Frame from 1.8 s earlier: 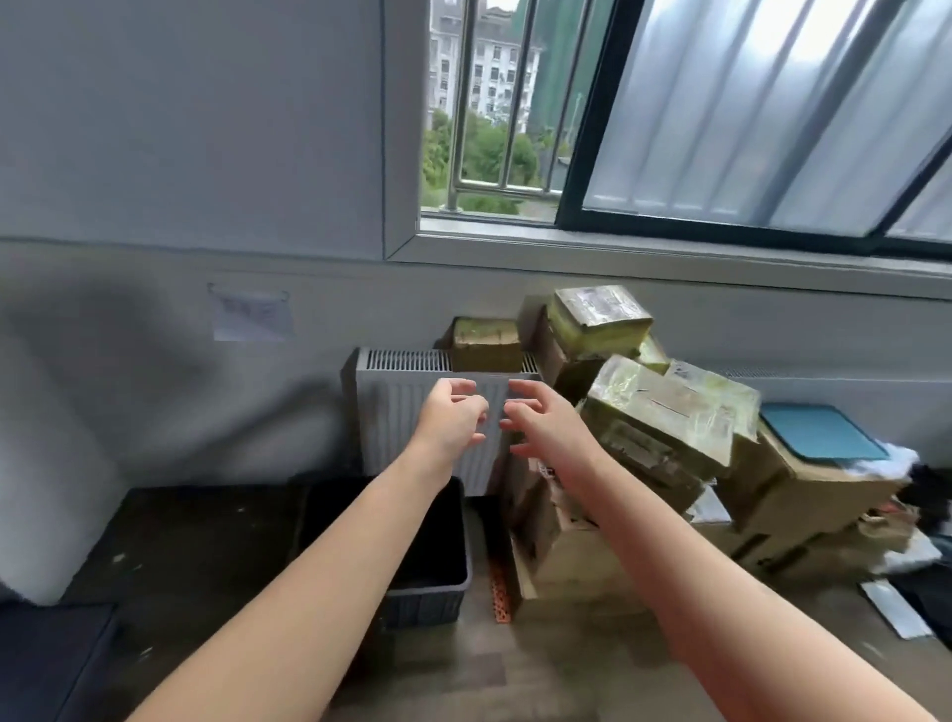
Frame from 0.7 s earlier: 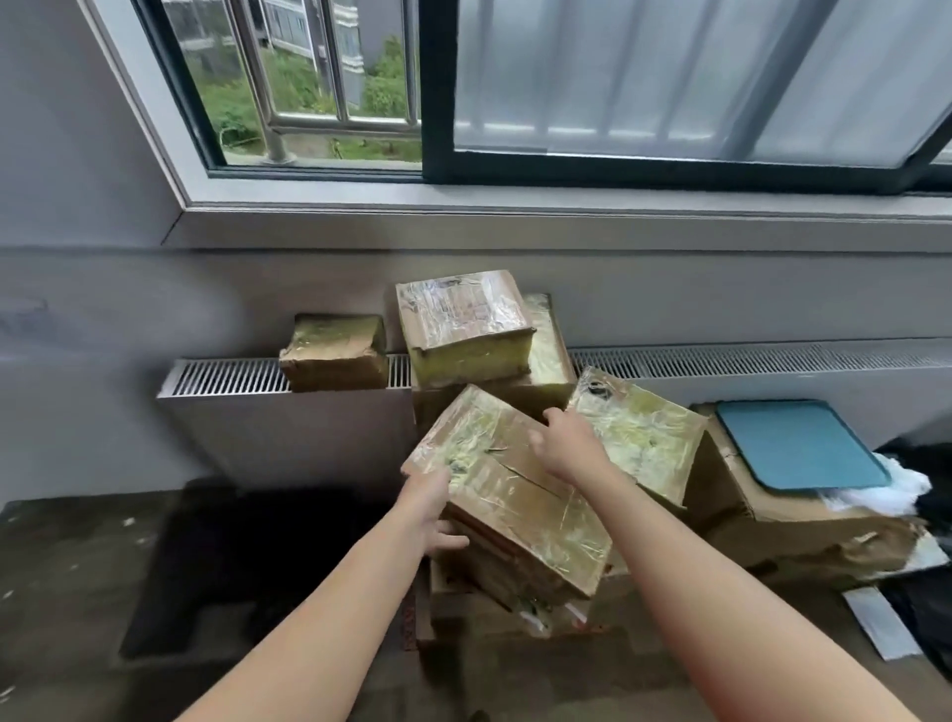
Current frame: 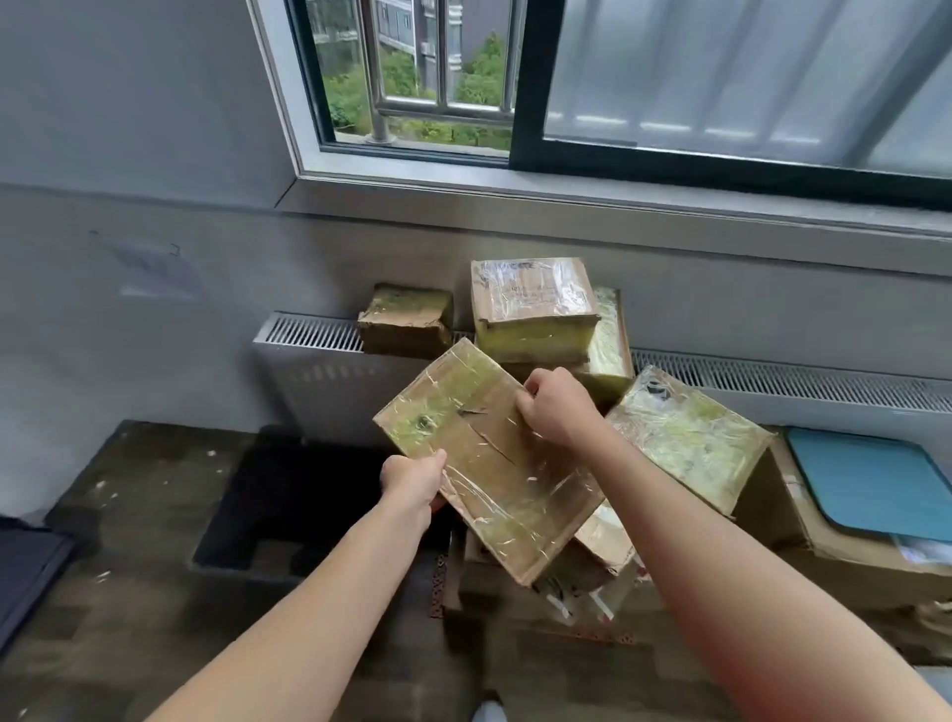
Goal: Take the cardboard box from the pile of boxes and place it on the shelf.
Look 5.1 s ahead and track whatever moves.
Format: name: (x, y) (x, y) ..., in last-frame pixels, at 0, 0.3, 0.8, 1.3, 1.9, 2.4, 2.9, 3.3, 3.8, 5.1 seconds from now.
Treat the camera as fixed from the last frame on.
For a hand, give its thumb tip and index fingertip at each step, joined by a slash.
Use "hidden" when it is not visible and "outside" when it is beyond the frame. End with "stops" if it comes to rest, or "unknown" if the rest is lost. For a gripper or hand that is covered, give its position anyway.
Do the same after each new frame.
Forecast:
long taped cardboard box: (491, 462) (412, 468) (287, 464) (269, 424) (257, 399) (236, 412) (231, 382) (210, 352) (159, 327) outside
left hand: (444, 454)/(437, 464) (333, 458)/(333, 469) (205, 443)/(211, 430) (222, 418)/(232, 432) (137, 382)/(179, 399) (72, 403)/(172, 404) (145, 436)/(188, 432) (132, 378)/(194, 394) (215, 415)/(166, 372) unknown
right hand: (516, 387)/(524, 396) (439, 396)/(445, 407) (271, 403)/(341, 384) (314, 345)/(292, 362) (293, 349)/(330, 352) (286, 326)/(262, 343) (239, 359)/(267, 286) (253, 343)/(258, 299) (224, 333)/(230, 280) outside

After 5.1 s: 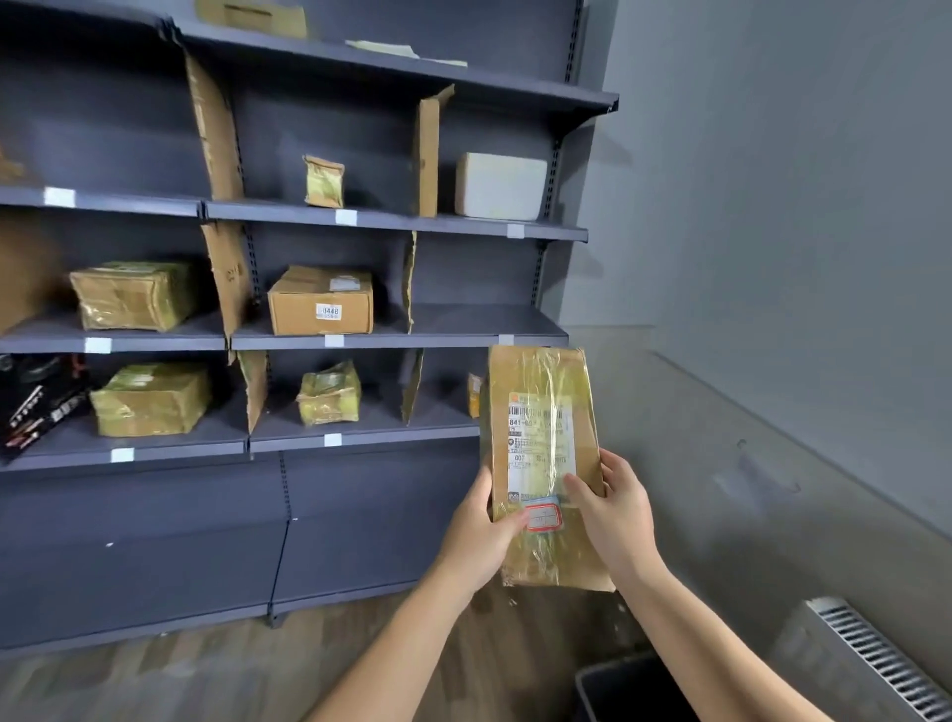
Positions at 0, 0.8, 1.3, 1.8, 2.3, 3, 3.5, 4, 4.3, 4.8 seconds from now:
long taped cardboard box: (543, 464) (439, 428) (377, 376) (277, 385) (67, 401) outside outside outside outside outside
left hand: (531, 499)/(512, 451) (413, 440)/(406, 405) (375, 373)/(367, 351) (281, 376)/(272, 353) (10, 401)/outside outside outside outside outside outside
right hand: (569, 471)/(588, 448) (435, 428)/(464, 397) (383, 358)/(393, 337) (289, 357)/(295, 332) (36, 381)/(58, 339) outside outside outside outside outside

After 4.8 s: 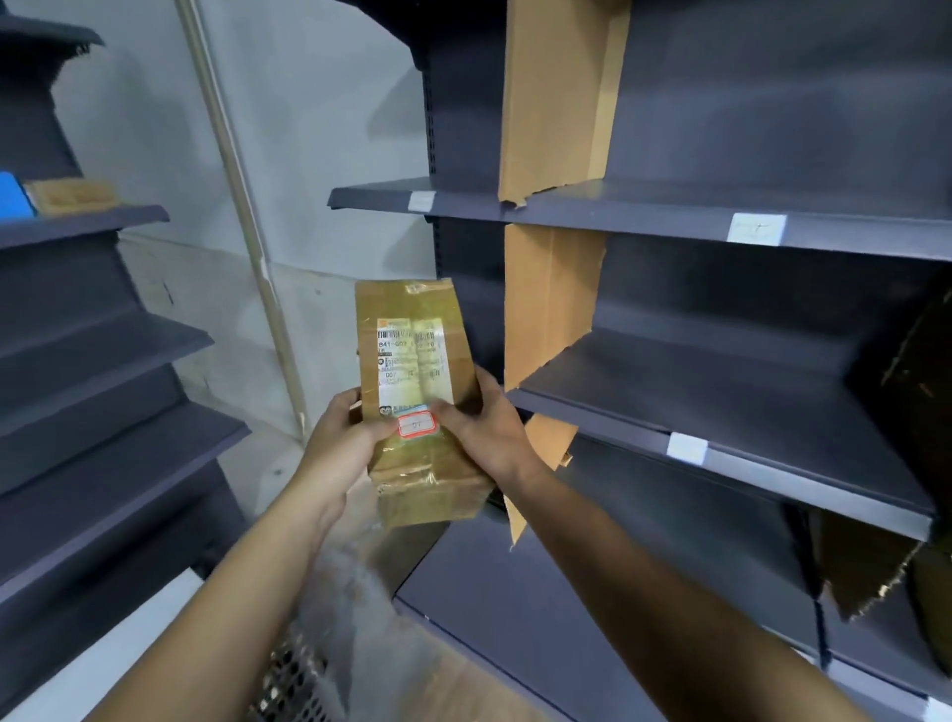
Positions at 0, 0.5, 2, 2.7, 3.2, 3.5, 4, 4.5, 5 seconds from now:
long taped cardboard box: (419, 399) (442, 365) (478, 315) (473, 299) (463, 309) (463, 309) hidden hidden hidden
left hand: (395, 421)/(381, 391) (408, 361)/(413, 339) (398, 299)/(416, 276) (404, 313)/(415, 291) (467, 367)/(489, 343) (596, 457)/(635, 429) unknown
right hand: (424, 399)/(453, 366) (435, 344)/(473, 334) (438, 280)/(467, 286) (434, 306)/(461, 303) (503, 362)/(521, 356) (670, 475)/(702, 464) unknown

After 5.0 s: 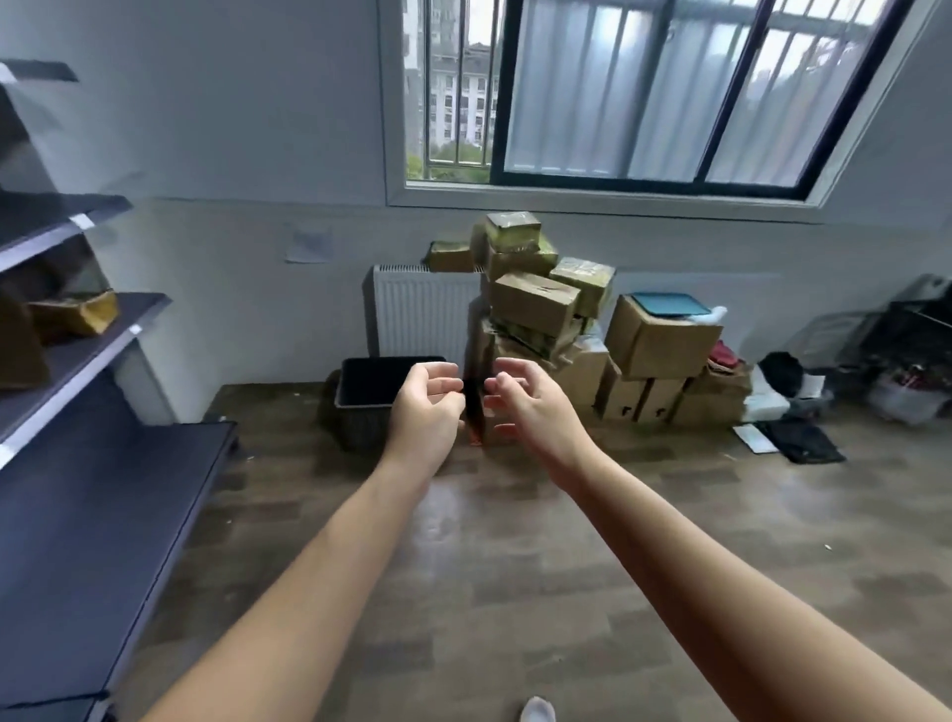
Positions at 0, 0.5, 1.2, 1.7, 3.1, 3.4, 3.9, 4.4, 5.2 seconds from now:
small taped cardboard box with white label: (512, 231) (512, 231) (512, 231) (514, 229) (506, 246) (502, 237) (483, 236) (476, 241) (454, 248)
left hand: (453, 394)/(459, 368) (536, 260)/(539, 247) (530, 208)/(532, 200) (512, 202)/(511, 200) (513, 221)/(509, 212) (511, 210)/(513, 213) (508, 204)/(493, 221) (492, 208)/(465, 213) (475, 210)/(468, 214)
right hand: (500, 375)/(492, 362) (574, 243)/(568, 240) (559, 194)/(556, 194) (544, 195)/(541, 198) (540, 202)/(536, 220) (542, 211)/(538, 213) (531, 196)/(526, 200) (518, 189)/(510, 193) (473, 190)/(467, 185)

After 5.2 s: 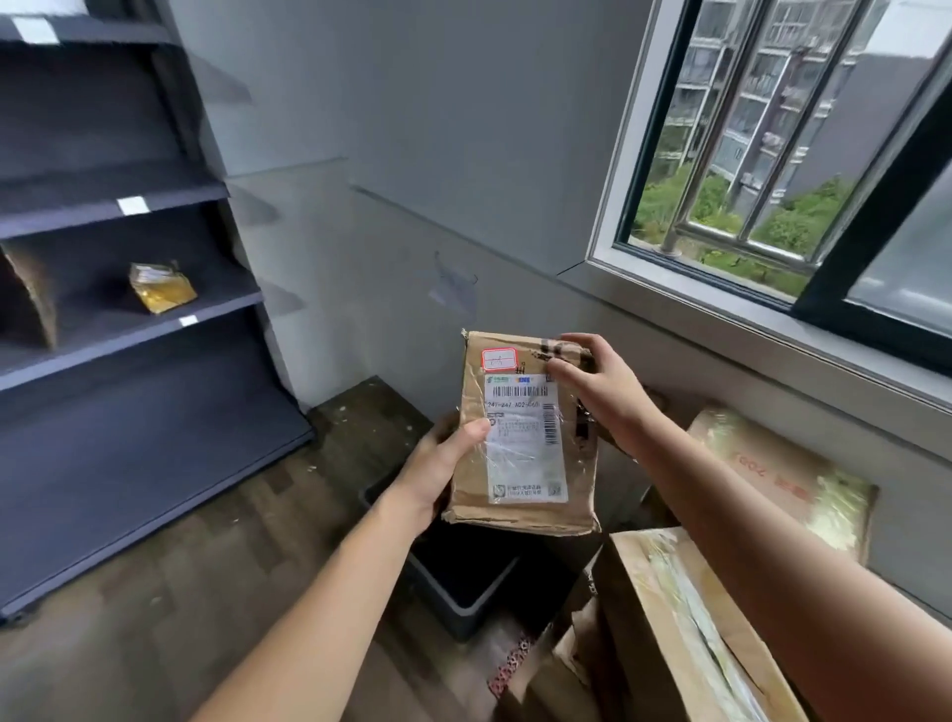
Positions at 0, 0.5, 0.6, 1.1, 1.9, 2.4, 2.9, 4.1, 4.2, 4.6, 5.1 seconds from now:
small taped cardboard box with white label: (525, 432) (410, 406) (380, 410) (156, 508) outside outside outside hidden hidden hidden hidden
left hand: (493, 425)/(492, 418) (372, 410)/(366, 406) (342, 412)/(331, 413) (91, 532)/(92, 528) outside outside outside unknown
right hand: (547, 363)/(555, 339) (413, 325)/(437, 306) (379, 326)/(403, 309) (117, 400)/(156, 371) outside outside outside unknown

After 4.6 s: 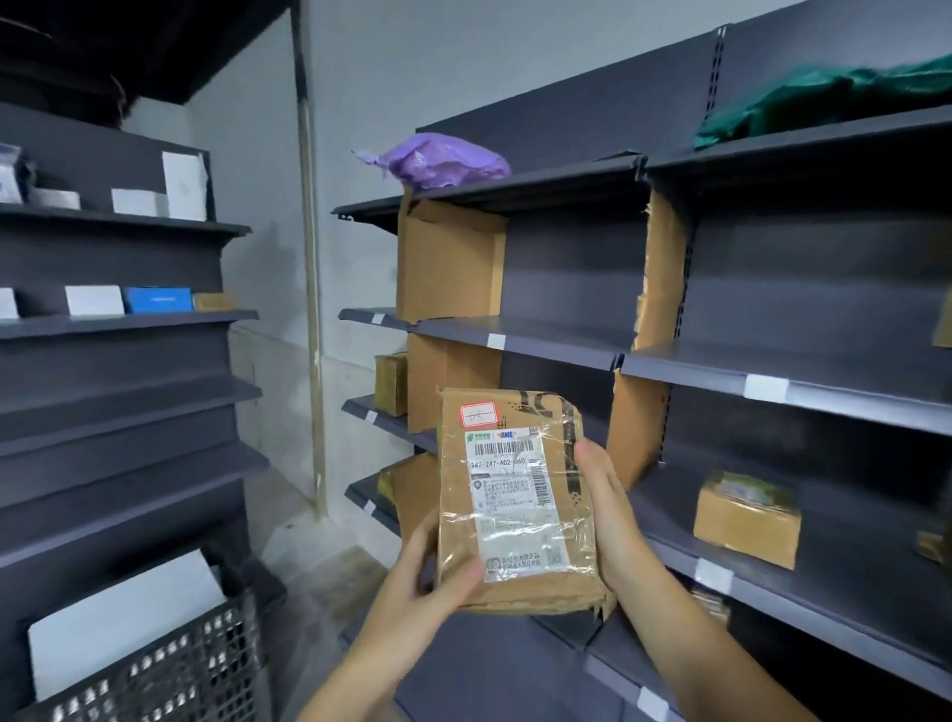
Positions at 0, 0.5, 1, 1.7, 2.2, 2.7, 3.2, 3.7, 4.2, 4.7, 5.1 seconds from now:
small taped cardboard box with white label: (521, 500) (464, 387) (459, 301) (485, 303) (506, 301) (508, 302) (482, 297) hidden hidden hidden hidden
left hand: (498, 559)/(466, 502) (455, 454)/(439, 402) (450, 339)/(446, 312) (485, 321)/(480, 296) (499, 337)/(499, 290) (499, 335)/(502, 297) (472, 339)/(478, 319) (587, 487)/(592, 462) unknown
right hand: (573, 441)/(560, 437) (510, 354)/(507, 360) (500, 282)/(490, 282) (492, 295)/(524, 293) (525, 293)/(552, 300) (523, 305)/(552, 314) (516, 324)/(538, 318) (627, 461)/(647, 453) unknown

